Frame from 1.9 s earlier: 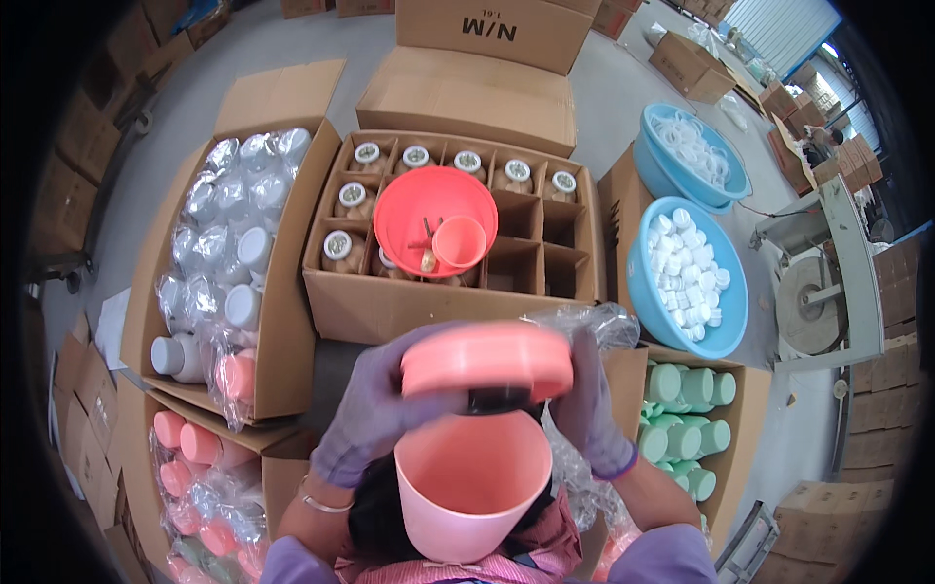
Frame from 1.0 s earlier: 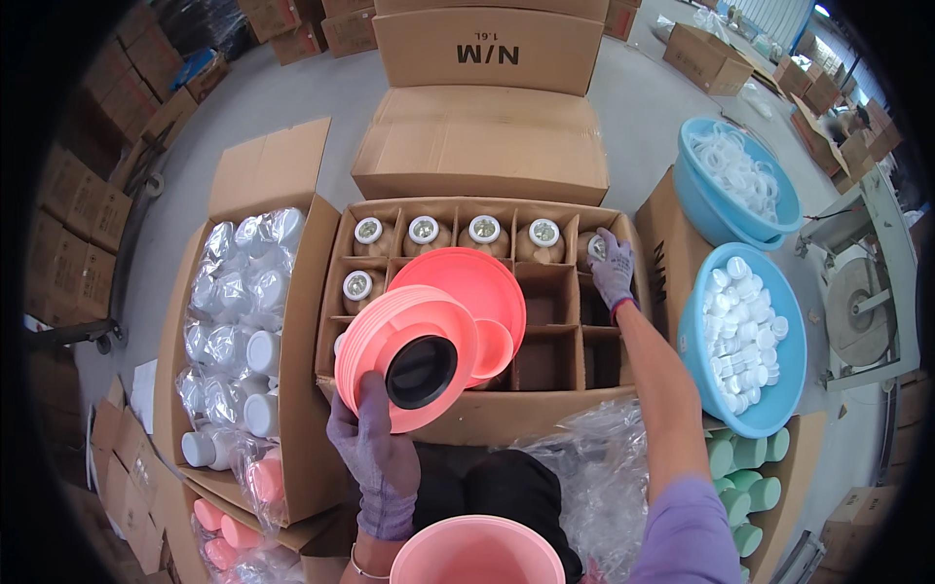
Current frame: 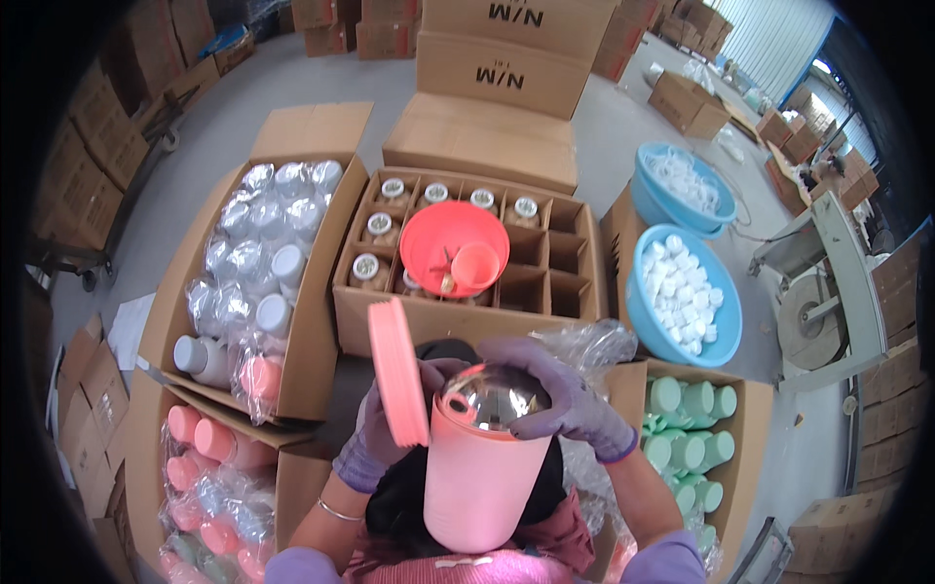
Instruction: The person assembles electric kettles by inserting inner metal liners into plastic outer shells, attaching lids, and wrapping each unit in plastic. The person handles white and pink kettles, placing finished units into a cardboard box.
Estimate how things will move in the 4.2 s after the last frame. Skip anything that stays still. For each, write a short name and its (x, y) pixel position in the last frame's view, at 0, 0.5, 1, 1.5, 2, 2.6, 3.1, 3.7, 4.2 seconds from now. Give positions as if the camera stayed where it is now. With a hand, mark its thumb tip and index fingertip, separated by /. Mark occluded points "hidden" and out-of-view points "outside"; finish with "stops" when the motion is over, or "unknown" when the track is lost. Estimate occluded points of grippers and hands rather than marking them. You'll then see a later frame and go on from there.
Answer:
pink kettle shell: (482, 474) (478, 479) (473, 490) (482, 505) (516, 499) (506, 510) (499, 508) (456, 533) (488, 489)
pink base lid with black center: (397, 372) (473, 388) (479, 421) (533, 441) (540, 450) (556, 444) (538, 467) (509, 542) (551, 454)
silver inner liner: (494, 401) (492, 433) hidden hidden hidden hidden hidden hidden hidden
left hand: (444, 393)/(446, 369) (445, 412)/(450, 363) (448, 442)/(467, 414) (422, 445)/(437, 427) (513, 553)/(522, 537) (489, 547)/(502, 546) (469, 516)/(487, 501) (479, 463)/(491, 477) (462, 461)/(478, 435)
right hand: (511, 420)/(499, 348) (549, 366)/(532, 359) (524, 394)/(480, 384) (525, 497)/(529, 453) (489, 454)/(469, 428) (473, 488)/(456, 451) (514, 490)/(497, 437) (516, 541)/(521, 515) (447, 297)/(450, 280)

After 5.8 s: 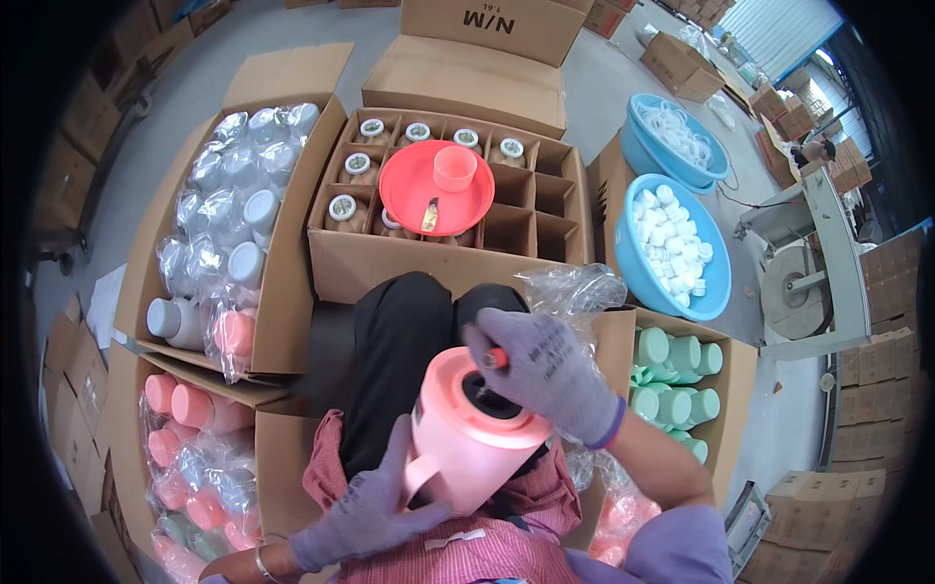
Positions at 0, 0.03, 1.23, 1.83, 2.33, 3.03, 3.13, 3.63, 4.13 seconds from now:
pink kettle shell: (465, 453) (459, 454) (312, 310) (369, 311) (331, 250) (337, 241) (361, 240) (473, 400) (462, 444)
pink base lid with black center: (489, 396) (485, 394) hidden (255, 312) (221, 253) hidden hidden hidden hidden
pink cup cap: (454, 169) (454, 169) (454, 169) (454, 169) (454, 169) (442, 190) (470, 197) (508, 276) (480, 353)
red-handled pronged tool: (495, 359) (487, 348) (448, 209) stops
white stopper: hidden hidden (635, 234) (511, 315) hidden hidden hidden hidden hidden
left hand: (450, 506)/(412, 419) (442, 502)/(409, 419) (322, 338)/(323, 350) (332, 381)/(318, 392) (312, 312)/(312, 312) (313, 304)/(318, 292) (338, 307)/(342, 291) (415, 417)/(443, 387) (220, 253)/(193, 260)
right hand: (471, 341)/(491, 342) (459, 331)/(481, 333) (625, 244)/(630, 229) (486, 322)/(487, 238) (448, 207)/(441, 195) (461, 223)/(431, 200) (454, 233)/(444, 174) (486, 246)/(470, 252) (493, 310)/(483, 278)

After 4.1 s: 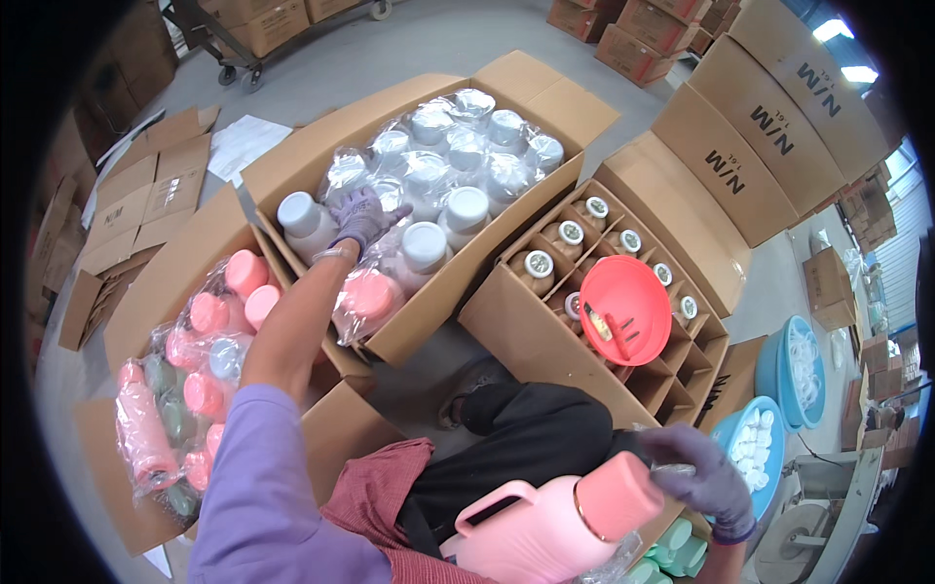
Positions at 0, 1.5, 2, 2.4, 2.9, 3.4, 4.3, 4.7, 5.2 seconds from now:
pink kettle shell: (529, 534) (529, 534) (529, 534) (529, 534) (529, 534) (428, 506) (345, 252) (341, 266) (341, 266)
pink cup cap: (618, 495) (618, 495) (618, 495) (618, 495) (618, 495) (352, 419) (333, 202) (331, 249) (331, 249)
clear plastic bag: (355, 187) (692, 381) (691, 379) (676, 402) (525, 495) (403, 463) (338, 228) (332, 256) (332, 256)
white kettle shell: (314, 238) (314, 238) (314, 238) (314, 238) (314, 238) (314, 238) (314, 238) (295, 232) (309, 216)
gray cup cap: (299, 215) (299, 215) (299, 215) (299, 215) (299, 215) (299, 215) (299, 215) (283, 215) (295, 192)
left hand: (399, 209)/(367, 191) (627, 432)/(645, 386) (636, 421)/(650, 378) (630, 388)/(637, 387) (384, 544)/(407, 542) (364, 494)/(383, 476) (393, 237)/(399, 244) (290, 191)/(284, 182) (300, 213)/(289, 168)
right hand: (650, 476)/(645, 438) (699, 391)/(693, 386) (674, 393)/(665, 393) (678, 438)/(704, 432) outside/(492, 582) outside/(496, 573) (491, 417)/(494, 387) (488, 425)/(488, 393) (499, 401)/(497, 370)

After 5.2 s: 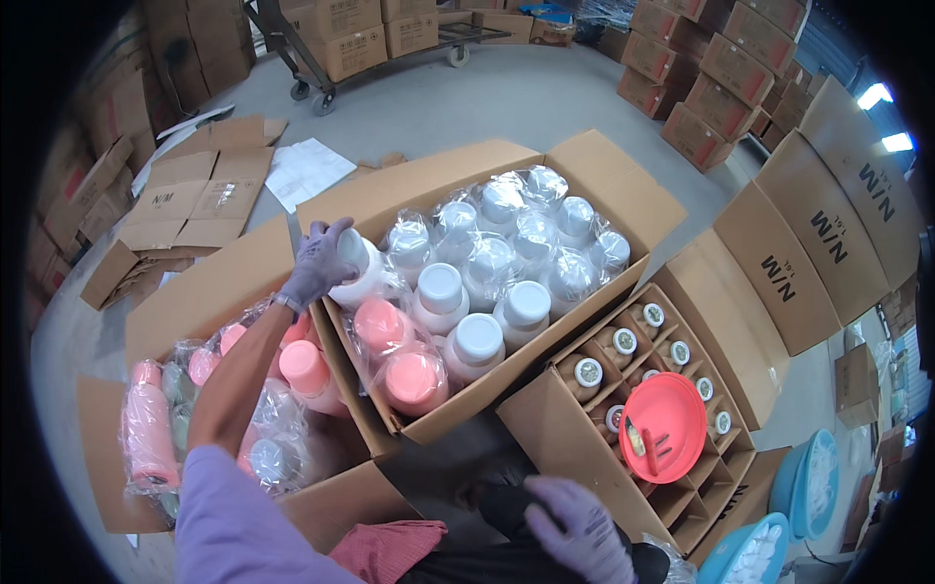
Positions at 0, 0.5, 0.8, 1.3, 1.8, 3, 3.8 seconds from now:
white kettle shell: (359, 277) (377, 265) (365, 256) (360, 279) (468, 258) (536, 583) outside
gray cup cap: (348, 251) (627, 393) (675, 442) (689, 442) stops
left hand: (350, 274)/(345, 222) (486, 343)/(504, 281) (377, 262)/(369, 231) (354, 284)/(349, 278) (413, 278)/(429, 282) (580, 547)/(589, 540) outside/(652, 573)
right hand: (529, 515)/(533, 486) (622, 406)/(617, 388) (667, 450)/(676, 436) (655, 490)/(668, 468) (656, 470)/(678, 441) outside/(630, 575) outside/(648, 573)

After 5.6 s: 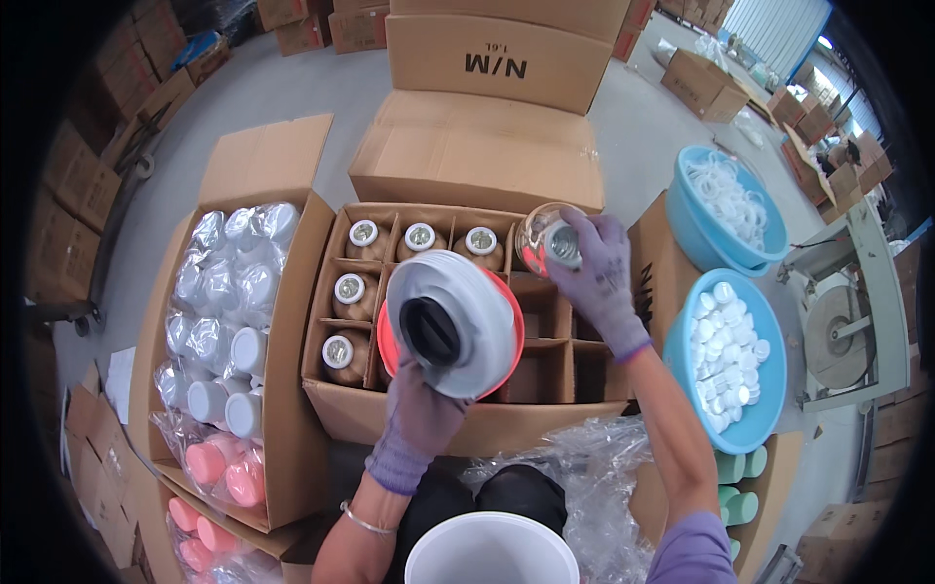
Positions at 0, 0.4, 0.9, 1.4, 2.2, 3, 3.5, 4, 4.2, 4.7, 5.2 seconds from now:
silver inner liner: (549, 241) (544, 456) outside hidden hidden hidden hidden hidden hidden hidden hidden
white kettle shell: (491, 558) (491, 558) (491, 558) (485, 583) (514, 583) (492, 579) outside outside outside (493, 583) (510, 583)
gray base lid with black center: (447, 324) (389, 385) (368, 538) outside outside outside outside outside outside outside outside
left hand: (408, 333)/(445, 311) (512, 467)/(470, 371) (378, 563)/(342, 522) outside outside outside outside outside outside outside outside
right hand: (548, 260)/(565, 215) outside outside/(477, 582) (552, 557)/(524, 539) outside outside/(533, 564) outside outside outside outside outside

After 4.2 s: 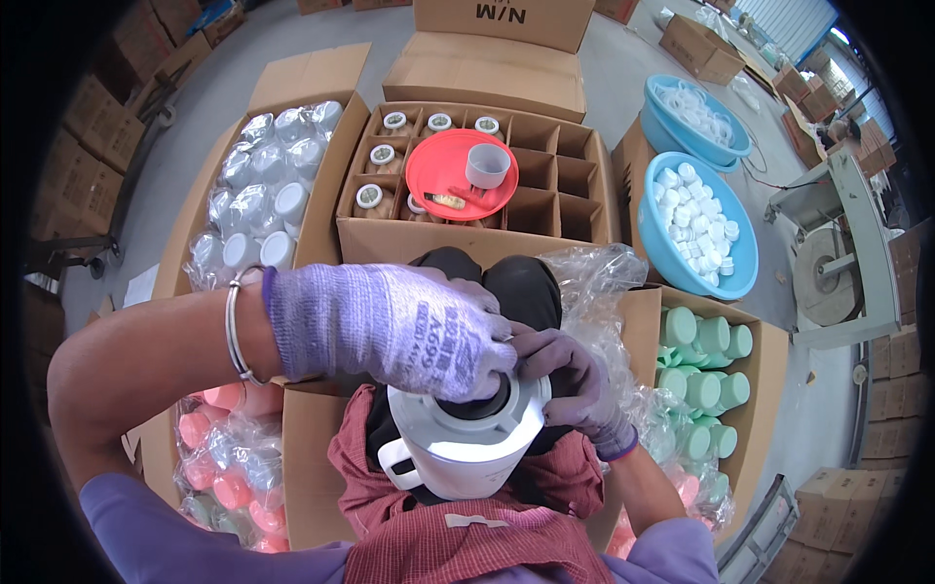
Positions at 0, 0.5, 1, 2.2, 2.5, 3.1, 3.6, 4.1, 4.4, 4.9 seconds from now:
silver inner liner: hidden hidden hidden (435, 336) hidden hidden hidden hidden (397, 318) (455, 256)
red-handled pronged tool: (470, 196) (470, 196) (470, 196) (470, 196) (467, 199) (527, 314) (483, 283) (482, 192) stops
white kettle shell: (465, 456) (489, 423) (502, 426) (365, 321) (381, 401) (479, 464) (497, 431) (329, 360) (338, 310) (371, 283)
gray base lid with black center: (470, 397) (526, 369) (529, 372) (346, 322) (326, 315) (493, 375) (499, 344) hidden hidden hidden
left hand: (457, 384)/(477, 372) (465, 425)/(480, 341) (479, 448)/(475, 348) (307, 338)/(302, 351) (293, 373)/(315, 362) (413, 395)/(440, 387) (450, 459)/(425, 397) (292, 378)/(289, 380) (317, 346)/(314, 359) (346, 333)/(338, 335)
right hand: (538, 429)/(527, 380) (521, 445)/(525, 380) (527, 440)/(474, 344) (520, 208)/(522, 195) (476, 212)/(475, 193) (522, 335)/(497, 303) (484, 280)/(500, 277) (530, 183)/(530, 181) (694, 257)/(704, 242) (673, 226)/(690, 198)

